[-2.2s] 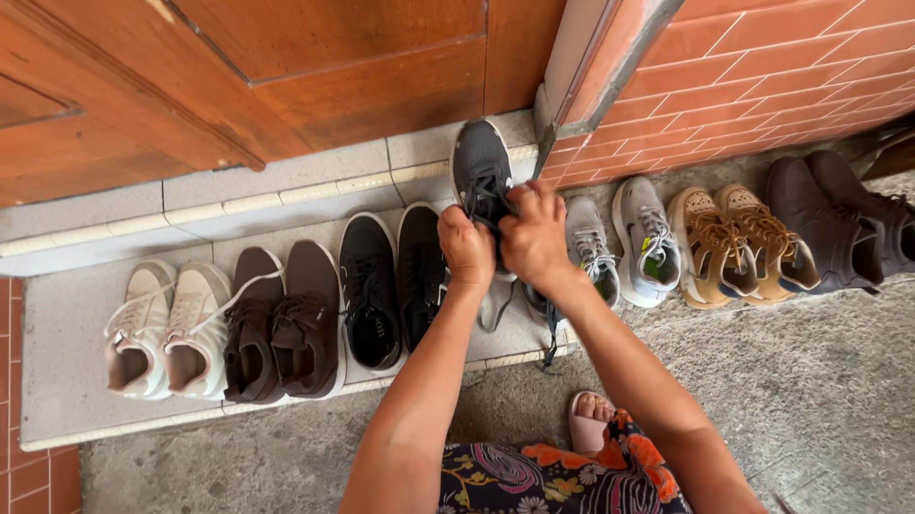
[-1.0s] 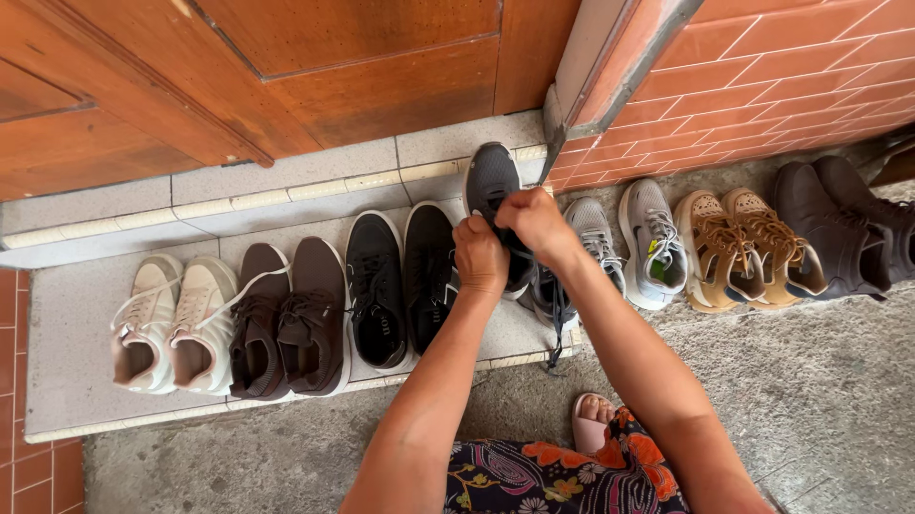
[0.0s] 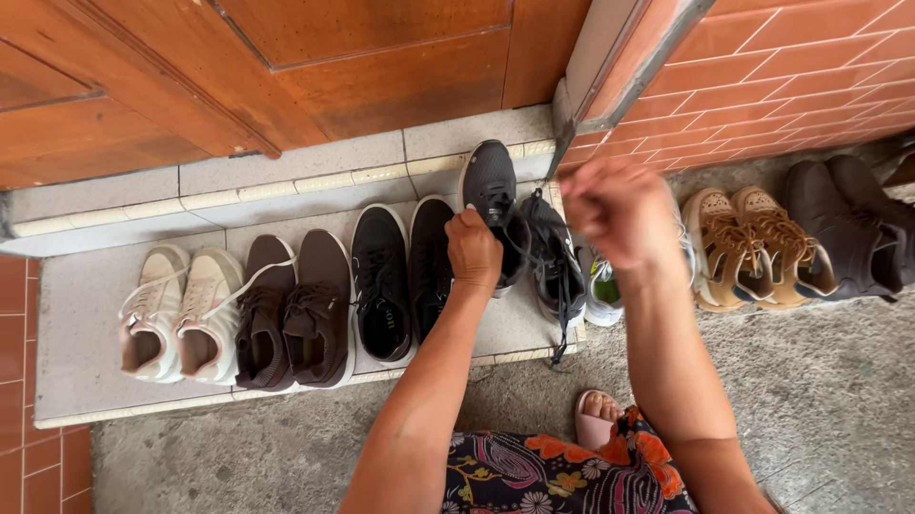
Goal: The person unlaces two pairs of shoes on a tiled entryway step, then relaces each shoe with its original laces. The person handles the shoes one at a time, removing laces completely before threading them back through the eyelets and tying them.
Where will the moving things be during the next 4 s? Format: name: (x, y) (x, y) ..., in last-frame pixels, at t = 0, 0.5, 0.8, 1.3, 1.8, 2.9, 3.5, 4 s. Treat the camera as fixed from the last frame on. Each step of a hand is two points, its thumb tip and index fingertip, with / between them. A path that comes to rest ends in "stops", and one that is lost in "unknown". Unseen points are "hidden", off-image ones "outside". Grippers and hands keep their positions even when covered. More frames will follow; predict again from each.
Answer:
dark gray mesh sneaker: (493, 210) (496, 198) (494, 195) (503, 231) (493, 246) (507, 266) stops
dark gray shoelace: (512, 221) (504, 206) (506, 223) (519, 181) hidden (528, 197) (499, 164) (527, 168)
left hand: (479, 224)/(471, 218) (486, 228)/(477, 216) (490, 230)/(480, 220) (489, 250)/(482, 238) (486, 260)/(479, 255) (539, 220)/(520, 186) (520, 161)/(527, 185) (519, 216)/(519, 209)
right hand: (585, 178)/(574, 183) (525, 218)/(527, 221) (510, 195)/(508, 188) (532, 140)/(529, 144) unknown

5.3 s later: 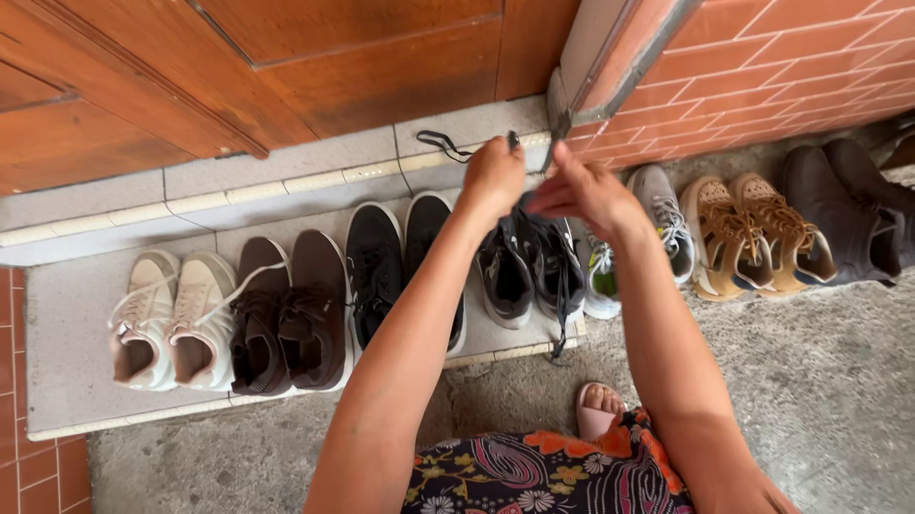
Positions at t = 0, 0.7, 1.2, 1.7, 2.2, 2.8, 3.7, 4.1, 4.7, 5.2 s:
dark gray mesh sneaker: (505, 267) (497, 263) (480, 260) (443, 273) stops
dark gray shoelace: (493, 147) (495, 222) (489, 258) (405, 280) stops
black sneaker with white sole: (429, 250) (429, 250) (429, 250) (407, 274) (396, 279) (405, 275) (406, 272) (402, 272) (404, 277) (408, 270)
black shoelace: (426, 254) (426, 254) (426, 254) (416, 259) (413, 253) (420, 253) (421, 244) (421, 207) (427, 249) (431, 235)
left hand: (521, 144)/(517, 162) (537, 299)/(531, 309) (499, 292)/(496, 291) (397, 257)/(401, 256) (420, 263)/(421, 260) (410, 269)/(414, 270) (423, 262)/(412, 252) (418, 270)/(415, 264) (417, 264)/(416, 259) (417, 259)/(415, 255)
right hand: (557, 161)/(542, 176) (492, 206)/(495, 209) (494, 247)/(497, 237) (447, 258)/(443, 239) (438, 224)/(432, 231) (418, 246)/(433, 256) (430, 191)/(431, 202) (481, 126)/(481, 122) (456, 221)/(455, 209) (455, 208)/(452, 202)

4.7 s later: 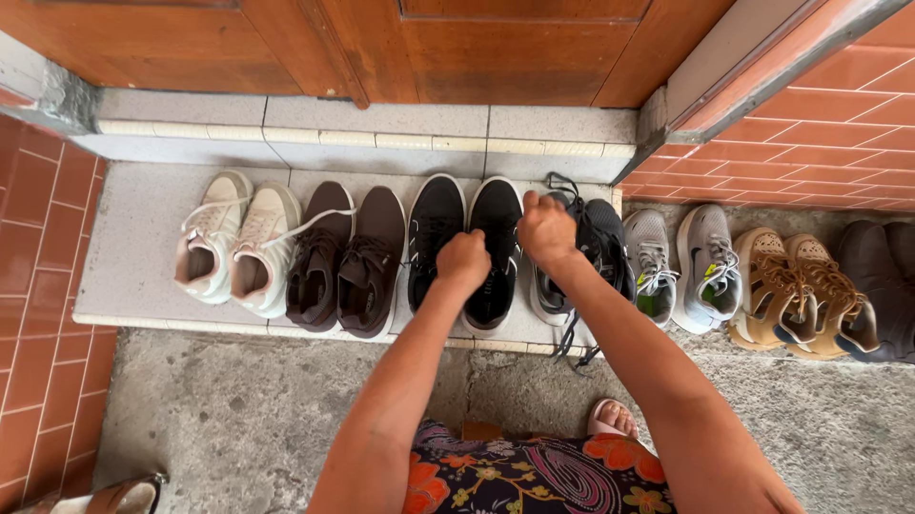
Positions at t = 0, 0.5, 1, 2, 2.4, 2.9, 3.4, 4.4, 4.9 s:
black sneaker with white sole: (493, 254) (490, 249) (493, 258) (492, 260) (491, 259) (496, 265) (492, 273) stops
black shoelace: (505, 237) (509, 224) (515, 245) (487, 241) (485, 232) (493, 245) (496, 254) stops
left hand: (479, 252)/(478, 247) (478, 247)/(476, 243) (478, 256)/(477, 259) (475, 238)/(468, 242) (473, 184)/(467, 194) (475, 277)/(473, 256) (476, 284)/(475, 278) (471, 281)/(469, 276) (475, 287)/(474, 285)
right hand: (527, 219)/(529, 208) (528, 207)/(525, 201) (553, 189)/(546, 204) (487, 278)/(493, 250) (503, 243)/(499, 229) (492, 267)/(488, 253) (490, 278)/(488, 267) (547, 269)/(563, 245) (554, 287)/(555, 264)

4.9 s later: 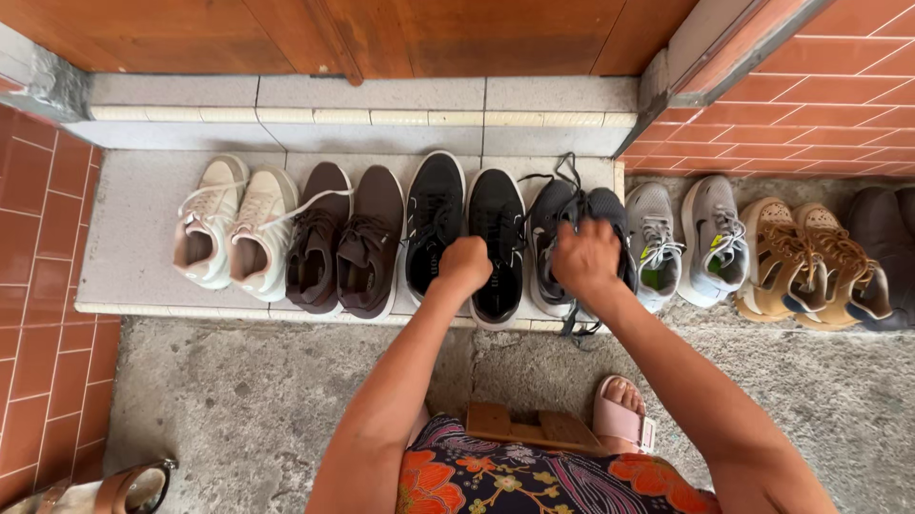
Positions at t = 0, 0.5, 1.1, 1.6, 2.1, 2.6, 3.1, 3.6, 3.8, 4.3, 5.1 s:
black sneaker with white sole: (496, 247) (493, 242) (489, 240) (499, 241) (496, 241) (498, 201) (503, 200) (497, 179) (499, 187) (498, 183) (505, 187)
black shoelace: (502, 231) (497, 216) (495, 218) (509, 220) (497, 218) (500, 193) (506, 186) (502, 165) (503, 170) (502, 173) (527, 165)
left hand: (478, 260)/(477, 259) (473, 247)/(471, 245) (476, 242)/(474, 242) (474, 229)/(473, 221) (483, 262)/(472, 255) (480, 243)/(468, 230) (485, 235)/(469, 219) (490, 228)/(468, 194) (491, 230)/(470, 197) (482, 234)/(452, 180) (485, 231)/(459, 189)
right hand: (557, 259)/(558, 236) (494, 244)/(494, 236) (500, 232)/(500, 221) (542, 180)/(539, 170) (496, 217)/(493, 206) (507, 179)/(506, 174) (514, 166)/(517, 165) (524, 171)/(523, 156) (504, 203)/(506, 191) (516, 196)/(509, 167) (565, 136)/(582, 133)

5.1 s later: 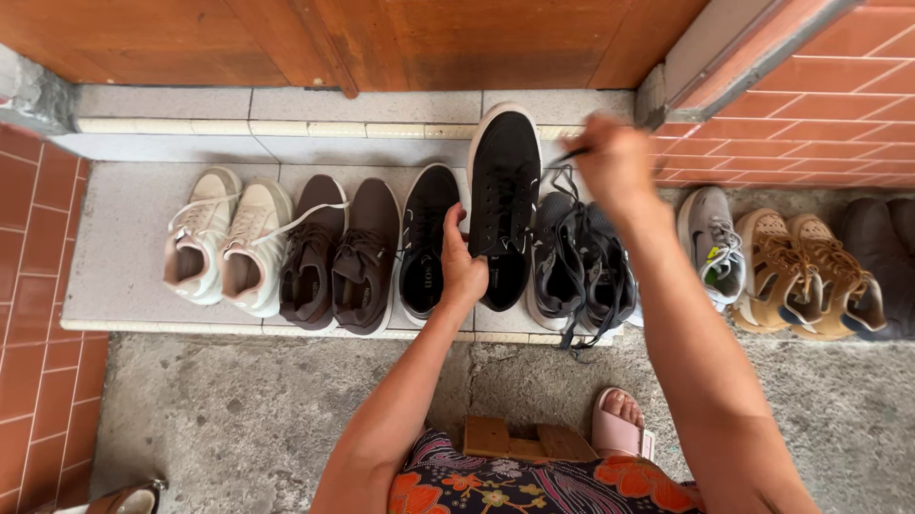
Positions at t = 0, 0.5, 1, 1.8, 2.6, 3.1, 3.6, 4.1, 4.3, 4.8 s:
black sneaker with white sole: (503, 204) (487, 202) (494, 219) (487, 223) (489, 211) (485, 227) (493, 210) (494, 219) (497, 231) (494, 221)
black shoelace: (526, 183) (491, 187) (492, 208) (525, 199) (492, 202) (554, 193) (496, 201) (496, 212) (517, 199) (509, 203)
left hand: (484, 249)/(457, 207) (473, 251)/(458, 224) (475, 262)/(466, 238) (471, 256)/(460, 241) (475, 241)/(464, 233) (474, 249)/(464, 242) (478, 244)/(468, 230) (476, 250)/(467, 240) stops
right hand: (563, 154)/(581, 151) (495, 218)/(487, 201) (491, 207)/(503, 197) (665, 74)/(626, 102) (502, 221)/(503, 215) (726, 93)/(718, 128) (505, 205)/(508, 190) (514, 209)/(515, 190) (559, 155)/(558, 126) (572, 183)/(561, 180)

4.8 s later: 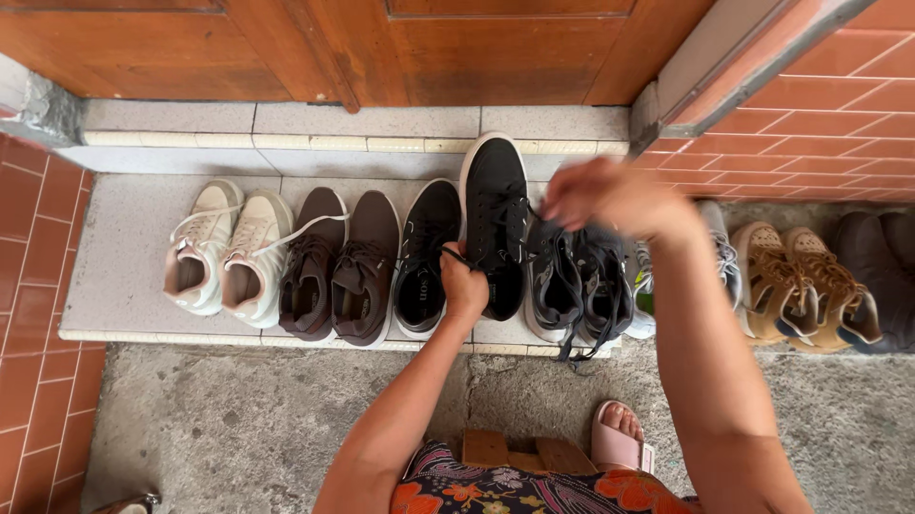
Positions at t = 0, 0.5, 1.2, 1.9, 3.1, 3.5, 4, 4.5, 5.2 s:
black sneaker with white sole: (495, 226) (499, 223) (499, 224) (509, 233) (523, 218) (521, 215) (522, 221) (525, 230) (535, 220)
black shoelace: (510, 208) (498, 219) (499, 217) (506, 224) (524, 208) (547, 202) (534, 207) (538, 218) (554, 208)
left hand: (472, 259)/(467, 248) (478, 255)/(469, 242) (475, 260)/(471, 245) (483, 259)/(478, 249) (497, 244)/(488, 234) (484, 252)/(484, 233) (486, 257)/(484, 239) (489, 265)/(490, 242) (497, 252)/(499, 232)
right hand: (573, 189)/(563, 186) (501, 227)/(503, 223) (504, 222)/(501, 210) (513, 202)/(517, 202) (529, 214)/(526, 200) (589, 171)/(579, 149) (556, 211)/(543, 197) (561, 236)/(549, 189) (555, 197)/(555, 206)

